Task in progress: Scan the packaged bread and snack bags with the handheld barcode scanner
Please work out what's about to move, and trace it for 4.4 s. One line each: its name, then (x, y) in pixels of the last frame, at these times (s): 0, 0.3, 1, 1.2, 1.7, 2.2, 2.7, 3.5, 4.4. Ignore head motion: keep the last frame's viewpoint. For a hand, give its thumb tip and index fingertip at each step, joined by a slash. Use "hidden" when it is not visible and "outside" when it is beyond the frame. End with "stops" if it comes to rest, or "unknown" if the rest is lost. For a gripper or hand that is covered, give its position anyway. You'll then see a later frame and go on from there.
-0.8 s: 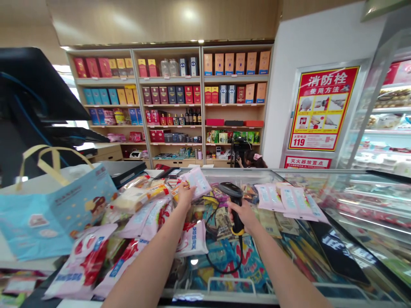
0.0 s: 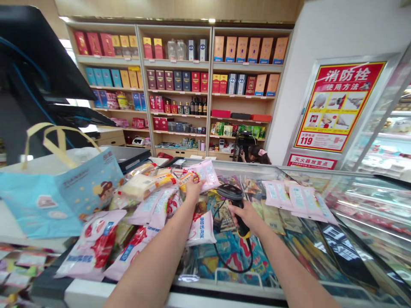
black and yellow barcode scanner: (236, 205) (236, 204) (297, 200) (313, 204) (314, 205) (254, 191) (237, 194) (232, 197) (227, 199)
pink snack bag: (204, 175) (206, 174) (276, 180) (290, 185) (290, 194) (293, 215) stops
pink snack bag: (200, 229) (200, 229) (200, 229) (200, 229) (200, 229) (199, 231) (192, 191) (207, 184) (206, 183)
left hand: (206, 178)/(202, 175) (206, 179)/(200, 175) (274, 182)/(269, 180) (286, 187)/(281, 186) (280, 191)/(271, 183) (199, 235)/(204, 212) (200, 190)/(201, 185) (210, 186)/(206, 179) (210, 186)/(205, 177)
right hand: (227, 206)/(231, 209) (227, 206)/(231, 208) (285, 193)/(288, 197) (300, 197)/(303, 200) (300, 197)/(303, 199) (243, 187)/(247, 189) (227, 190)/(232, 194) (222, 197)/(225, 197) (217, 200)/(221, 200)

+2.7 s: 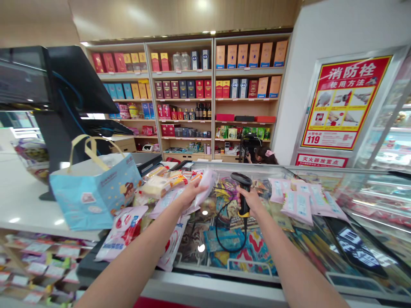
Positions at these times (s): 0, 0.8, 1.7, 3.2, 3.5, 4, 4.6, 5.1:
black and yellow barcode scanner: (244, 191) (239, 194) (235, 196) (299, 192) (261, 187) (235, 193) stops
pink snack bag: (204, 187) (216, 183) (214, 182) (303, 192) stops
packaged pale bread slice: (156, 186) (156, 186) (156, 186) (156, 186) (156, 186) (158, 188) (173, 189) (209, 174)
left hand: (210, 188)/(210, 184) (218, 185)/(214, 179) (219, 185)/(213, 178) (260, 181)/(252, 174) (206, 177)/(201, 169) (163, 185)/(153, 181) (172, 188)/(169, 180) (205, 176)/(201, 173)
right hand: (234, 188)/(239, 191) (230, 193)/(233, 194) (226, 196)/(229, 197) (286, 188)/(289, 190) (250, 184)/(253, 185) (225, 191)/(229, 193) stops

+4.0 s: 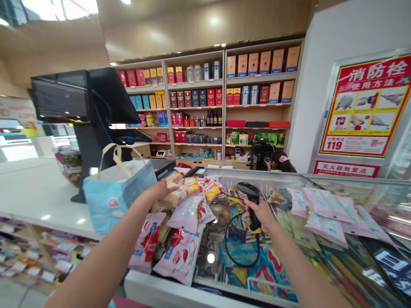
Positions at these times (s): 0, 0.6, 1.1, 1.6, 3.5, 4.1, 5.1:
black and yellow barcode scanner: (252, 202) (254, 204) (256, 202) (253, 206) (311, 201) (255, 198) (256, 205)
packaged pale bread slice: (175, 194) (189, 195) (225, 181) (223, 186) (288, 198) stops
packaged pale bread slice: (196, 187) (196, 187) (196, 187) (196, 187) (196, 187) (211, 191) (219, 180)
left hand: (179, 191)/(169, 186) (188, 195)/(185, 186) (219, 183)/(216, 180) (219, 186)/(215, 183) unknown
right hand: (242, 200)/(245, 202) (243, 202)/(247, 203) (246, 201)/(248, 203) (243, 207)/(246, 207) (297, 196)/(300, 198) (246, 195)/(250, 198) (246, 205)/(249, 206)

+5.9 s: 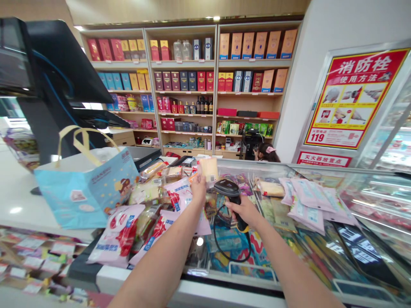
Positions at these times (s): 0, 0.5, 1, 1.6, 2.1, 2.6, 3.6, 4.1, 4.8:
black and yellow barcode scanner: (233, 200) (251, 192) (310, 194) (295, 195) (245, 189) (242, 199) (243, 197) stops
packaged pale bread slice: (209, 171) (221, 169) (273, 179) (273, 185) stops
pink snack bag: (200, 222) (200, 222) (200, 222) (200, 222) (199, 221) (198, 218) (202, 234) (217, 197) (212, 171)
left hand: (206, 176)/(205, 172) (216, 174)/(215, 172) (266, 178)/(262, 177) (254, 187)/(247, 184) (192, 213)/(179, 200) (192, 215)/(190, 207) (189, 252)/(180, 233) (214, 206)/(198, 189) (206, 174)/(201, 171)
right hand: (225, 204)/(229, 203) (243, 189)/(245, 191) (297, 187)/(299, 193) (283, 189)/(285, 194) (235, 188)/(239, 190) (232, 195)/(236, 199) (233, 194)/(236, 196) stops

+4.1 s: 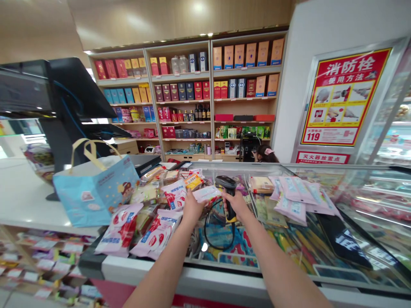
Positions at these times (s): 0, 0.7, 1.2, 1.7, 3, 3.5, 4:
black and yellow barcode scanner: (229, 194) (230, 193) (227, 199) hidden (310, 188) (248, 182) (226, 189)
pink snack bag: (206, 194) (202, 172) (201, 178) (201, 179) (275, 181) stops
left hand: (206, 204)/(192, 190) (199, 176)/(195, 173) (196, 174)/(191, 172) (196, 174)/(190, 172) (259, 173)/(257, 169) (196, 184)/(193, 177) (175, 197)/(177, 191)
right hand: (220, 193)/(224, 195) (221, 192)/(225, 194) (219, 203)/(224, 202) unknown

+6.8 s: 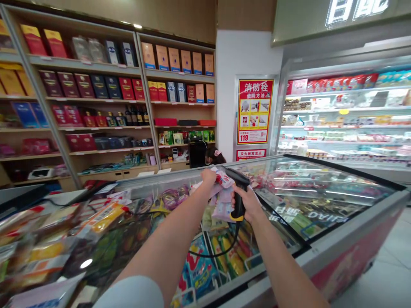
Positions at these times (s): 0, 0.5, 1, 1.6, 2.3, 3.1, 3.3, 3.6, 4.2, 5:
black and yellow barcode scanner: (239, 191) (231, 193) (172, 209) (159, 222) (158, 221) (150, 224) (147, 227) (148, 228) (163, 213) (226, 198)
pink snack bag: (42, 297) (42, 297) (42, 297) outside (11, 284) (125, 211) (124, 211) (124, 212) (130, 209) (205, 209)
right hand: (230, 185)/(234, 189) (220, 190)/(225, 193) (157, 209)/(168, 209) (146, 222)/(155, 228) (143, 224)/(151, 225) (135, 236)/(146, 230) (134, 239)/(144, 234) (134, 240)/(143, 236) (149, 217)/(158, 215) (216, 195)/(220, 202)

